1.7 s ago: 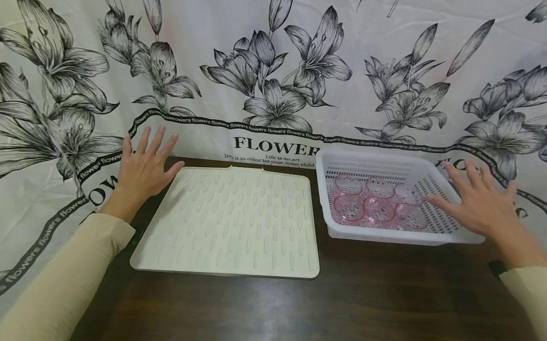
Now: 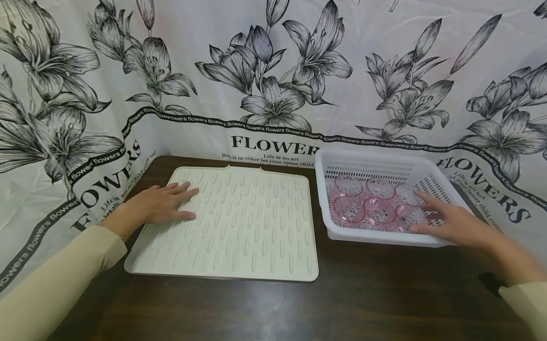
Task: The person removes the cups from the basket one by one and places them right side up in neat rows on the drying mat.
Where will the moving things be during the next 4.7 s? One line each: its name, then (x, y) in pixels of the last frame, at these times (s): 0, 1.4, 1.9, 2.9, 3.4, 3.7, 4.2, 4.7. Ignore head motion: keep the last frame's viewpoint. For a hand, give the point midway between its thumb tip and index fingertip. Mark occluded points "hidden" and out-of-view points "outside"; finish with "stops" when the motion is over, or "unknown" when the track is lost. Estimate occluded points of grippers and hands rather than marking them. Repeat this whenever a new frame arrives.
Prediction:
clear pink cup: (408, 218) (412, 210) (414, 197) (376, 178) (332, 192) (313, 201) (295, 227) (289, 240)
left hand: (189, 203) (180, 209) (176, 209) stops
right hand: (409, 208) (412, 204) (418, 188) (374, 172) (329, 182) (308, 195) (286, 222) (280, 236)

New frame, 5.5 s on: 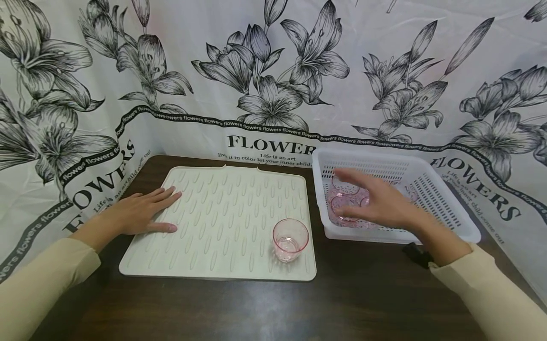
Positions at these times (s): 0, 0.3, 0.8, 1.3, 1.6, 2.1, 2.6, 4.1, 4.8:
clear pink cup: (400, 196) (400, 196) (400, 196) (400, 196) (400, 196) (400, 196) (399, 194) (401, 175) (375, 163)
right hand: (330, 193) (359, 181) (381, 176) (396, 180) (398, 184) (398, 188) (396, 191) (398, 167) (372, 155)

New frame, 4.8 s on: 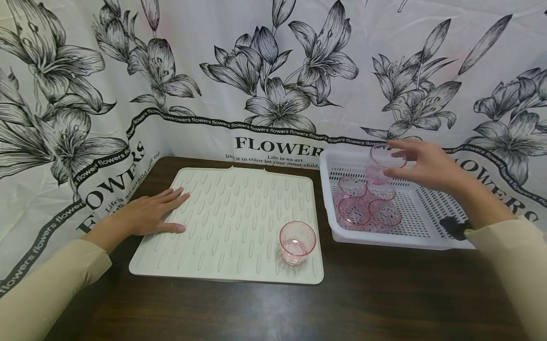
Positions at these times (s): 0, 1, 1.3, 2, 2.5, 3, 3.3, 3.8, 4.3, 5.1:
clear pink cup: (385, 165) (315, 172) (303, 181) (294, 193) (290, 197) stops
right hand: (381, 157) (312, 165) (296, 174) (285, 187) (281, 191) (282, 192) (285, 185) (333, 159) (371, 180) (387, 205)

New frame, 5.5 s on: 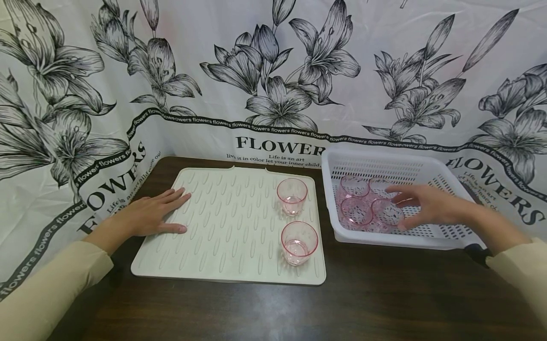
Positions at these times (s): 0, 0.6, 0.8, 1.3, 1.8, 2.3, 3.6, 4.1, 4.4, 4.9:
clear pink cup: (385, 215) (385, 215) (386, 215) (394, 211) (397, 193) (381, 171) (277, 192) (257, 219) (252, 231) (253, 239)
right hand: (386, 209) (380, 213) (380, 214) (391, 206) (395, 186) (380, 164) (270, 186) (249, 215) (243, 226) (243, 236)

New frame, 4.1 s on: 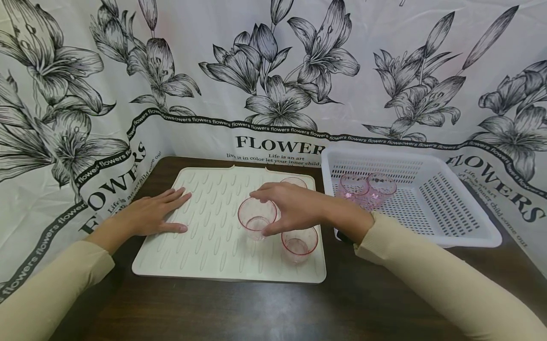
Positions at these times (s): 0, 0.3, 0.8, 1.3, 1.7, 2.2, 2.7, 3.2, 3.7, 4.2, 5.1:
clear pink cup: (257, 218) (252, 230) (253, 238) stops
clear pink cup: (380, 190) (380, 190) (380, 190) (380, 190) (380, 190) (380, 190) (380, 190) (380, 190) (380, 189) (380, 188) (381, 169)
right hand: (249, 215) (243, 225) (243, 235) (245, 227) (272, 190) (331, 161) (362, 172) (371, 179) (371, 186) (373, 184) (376, 162)

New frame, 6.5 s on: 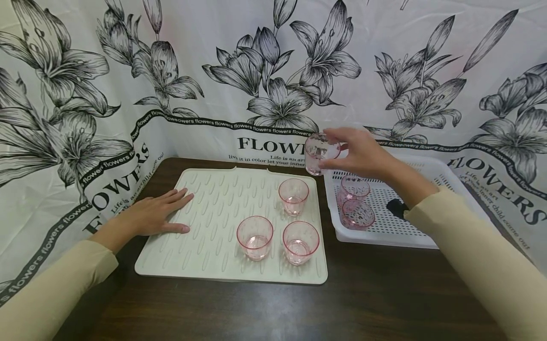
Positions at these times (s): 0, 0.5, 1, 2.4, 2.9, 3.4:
clear pink cup: (321, 154) (288, 156) (261, 171) (253, 192) (255, 192) (257, 192)
right hand: (317, 147) (283, 153) (254, 164) (245, 184) (248, 183) (273, 152)

